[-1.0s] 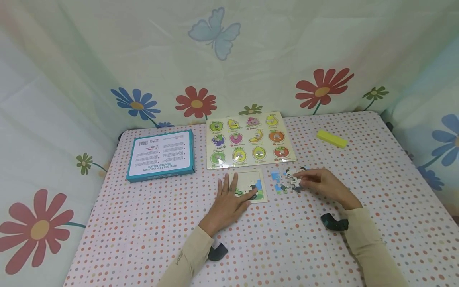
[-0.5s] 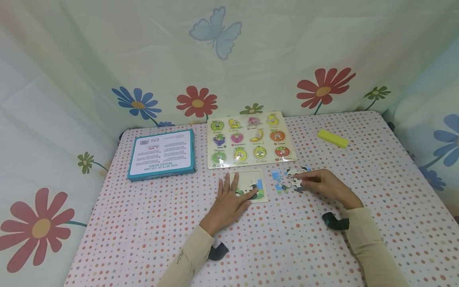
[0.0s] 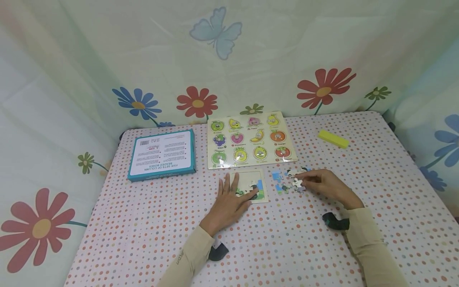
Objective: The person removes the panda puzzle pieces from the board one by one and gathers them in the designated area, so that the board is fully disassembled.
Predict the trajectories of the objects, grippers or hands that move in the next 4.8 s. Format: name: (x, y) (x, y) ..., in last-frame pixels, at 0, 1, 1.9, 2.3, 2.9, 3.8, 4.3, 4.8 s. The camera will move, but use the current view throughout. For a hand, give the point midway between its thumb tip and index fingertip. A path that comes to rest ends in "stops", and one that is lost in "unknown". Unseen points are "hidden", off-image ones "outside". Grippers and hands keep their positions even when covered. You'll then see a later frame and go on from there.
right hand: (310, 180) (309, 180) (286, 175) (267, 178) (266, 181) (267, 184) (266, 184) (270, 180)

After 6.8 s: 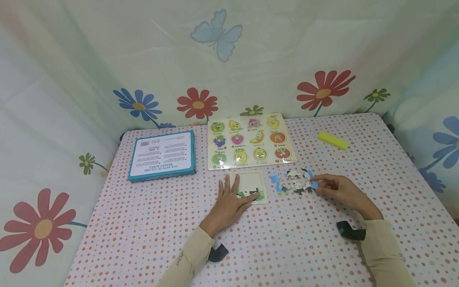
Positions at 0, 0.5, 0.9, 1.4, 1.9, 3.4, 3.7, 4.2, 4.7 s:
right hand: (323, 184) (325, 183) (326, 183) (324, 181) (290, 173) (251, 188) (250, 188) (250, 188) (249, 192)

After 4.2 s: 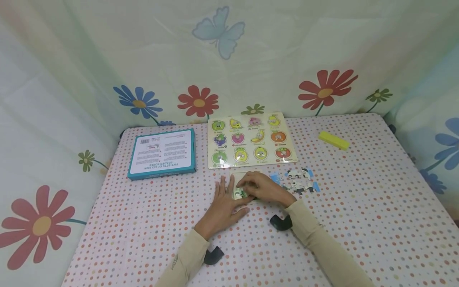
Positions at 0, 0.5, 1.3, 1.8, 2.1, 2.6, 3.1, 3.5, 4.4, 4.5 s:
light green bamboo corner puzzle piece: (240, 193) (238, 194) (264, 181) (282, 189) (286, 197) (285, 201) stops
right hand: (250, 187) (249, 191) (275, 176) (294, 186) (297, 193) (297, 196) (298, 198) (298, 199) (293, 193) (289, 191)

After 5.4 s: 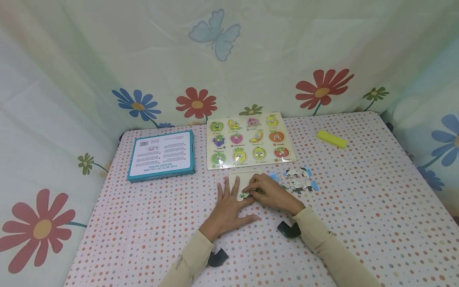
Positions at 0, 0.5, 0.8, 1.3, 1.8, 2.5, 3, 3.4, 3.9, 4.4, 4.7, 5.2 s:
black and green panda leg puzzle piece: (247, 195) (247, 195) (247, 195) (248, 195) (247, 195) (248, 195) (250, 190) (267, 181) (296, 193) (299, 200) stops
right hand: (256, 192) (257, 191) (258, 192) (259, 192) (259, 192) (258, 192) (261, 185) (279, 178) (307, 189) (311, 196) stops

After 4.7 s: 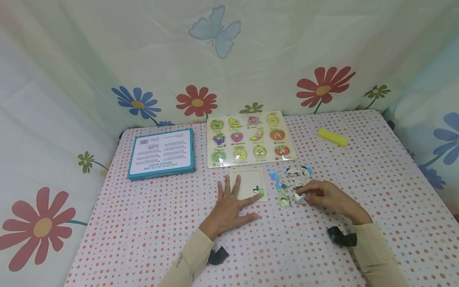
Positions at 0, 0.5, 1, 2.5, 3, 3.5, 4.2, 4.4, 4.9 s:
right hand: (311, 194) (311, 193) (279, 184) (268, 189) (269, 185) (268, 189) (267, 189) (266, 188) (264, 192)

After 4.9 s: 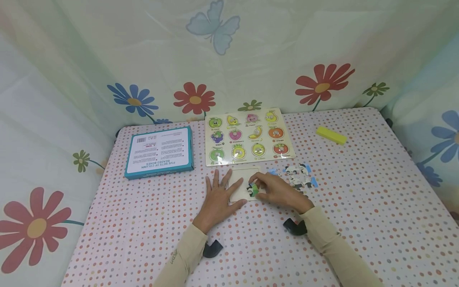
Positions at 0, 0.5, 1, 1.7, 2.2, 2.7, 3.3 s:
green panda paw corner puzzle piece: (253, 190) (253, 189) (262, 181) (289, 171) (301, 179) (314, 191) (316, 196)
right hand: (263, 190) (263, 190) (272, 181) (299, 171) (310, 179) (324, 188) (325, 195)

